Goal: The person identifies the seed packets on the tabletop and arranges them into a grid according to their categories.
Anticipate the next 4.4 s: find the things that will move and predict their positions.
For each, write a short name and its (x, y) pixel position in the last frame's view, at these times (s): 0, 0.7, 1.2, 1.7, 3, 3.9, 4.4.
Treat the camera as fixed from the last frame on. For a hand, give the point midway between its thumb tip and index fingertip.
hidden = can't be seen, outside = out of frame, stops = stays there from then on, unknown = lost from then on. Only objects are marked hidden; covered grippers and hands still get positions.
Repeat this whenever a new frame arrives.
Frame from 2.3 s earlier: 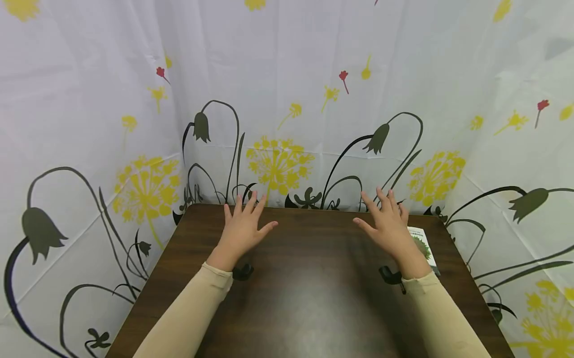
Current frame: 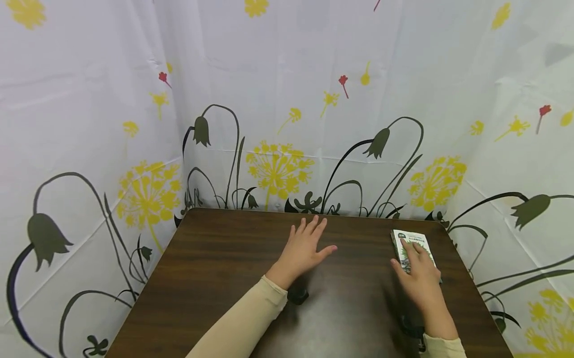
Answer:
white seed packet with green flower: (414, 254) (414, 254) (414, 254) (414, 252) (414, 252) (403, 246) (390, 248)
left hand: (320, 231) (356, 233) (378, 247) (385, 257) (383, 254) (380, 261) (368, 258)
right hand: (384, 248) (399, 252) (411, 251) (415, 256) (409, 268) (404, 258) (381, 257)

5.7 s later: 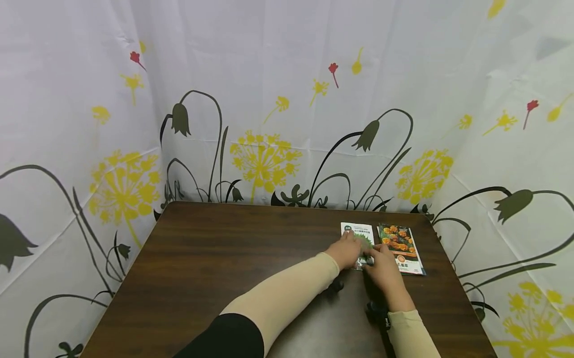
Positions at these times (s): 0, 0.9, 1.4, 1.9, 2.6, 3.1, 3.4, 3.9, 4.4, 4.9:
white seed packet with green flower: (359, 246) (347, 244) (345, 244) (340, 243) (336, 241) (329, 238) (327, 238) (321, 236) (316, 236) (312, 236)
left hand: (346, 251) (338, 248) (336, 247) (330, 246) (325, 243) (322, 241) (319, 242) (314, 240) (309, 240) (304, 239)
right hand: (351, 257) (341, 252) (338, 248) (333, 244) (329, 244) (322, 242) (321, 242) (315, 247) (311, 248) (307, 248)

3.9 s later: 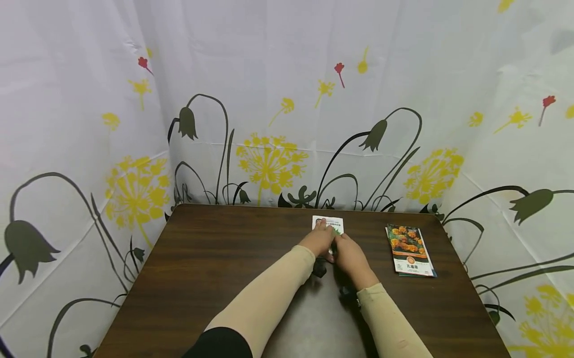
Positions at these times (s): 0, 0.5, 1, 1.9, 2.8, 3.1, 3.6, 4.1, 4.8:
white seed packet with green flower: (328, 238) (323, 237) (320, 237) (313, 237) (304, 236) (299, 236) (293, 236) (290, 236) (286, 234)
left hand: (322, 242) (316, 241) (311, 240) (306, 240) (298, 238) (293, 238) (287, 239) (286, 238) (281, 237)
right hand: (323, 249) (319, 249) (314, 250) (309, 248) (299, 245) (293, 247) (288, 249) (287, 248) (283, 247)

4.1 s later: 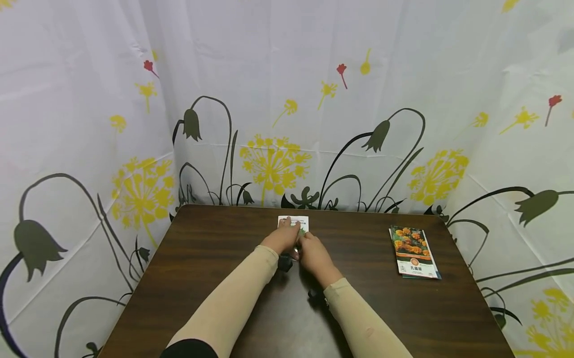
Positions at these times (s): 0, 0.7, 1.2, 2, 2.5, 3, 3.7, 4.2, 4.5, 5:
right hand: (290, 249) (286, 247) (285, 248) (282, 248) (286, 262) (310, 254) (342, 245) (367, 244) (386, 245) (406, 253)

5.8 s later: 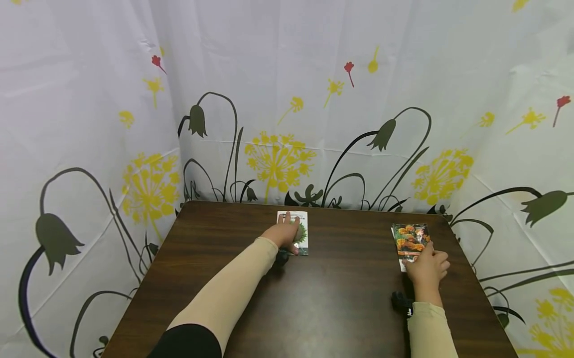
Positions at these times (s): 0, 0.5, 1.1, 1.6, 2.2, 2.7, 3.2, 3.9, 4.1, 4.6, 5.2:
orange marigold seed packet: (414, 249) (416, 248) (414, 245) (400, 247) (391, 247) (387, 247) (382, 246) (373, 243) (368, 243) (359, 241) (352, 239)
right hand: (405, 250) (399, 251) (395, 246) (384, 249) (374, 250) (369, 251) (365, 249) (356, 247) (351, 247) (343, 246) (336, 244)

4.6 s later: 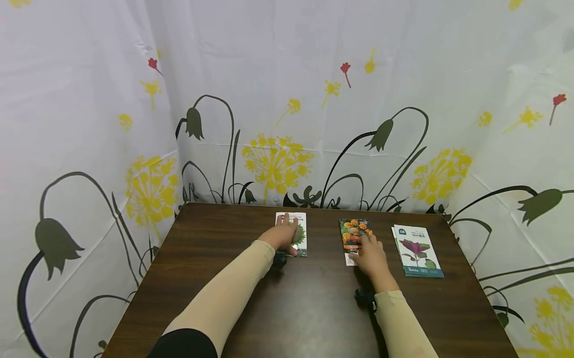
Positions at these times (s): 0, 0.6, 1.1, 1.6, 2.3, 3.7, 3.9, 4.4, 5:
orange marigold seed packet: (358, 242) (351, 240) (345, 239) (338, 237) (335, 236) stops
right hand: (342, 247) (335, 245) (330, 244) (322, 240) (315, 236) stops

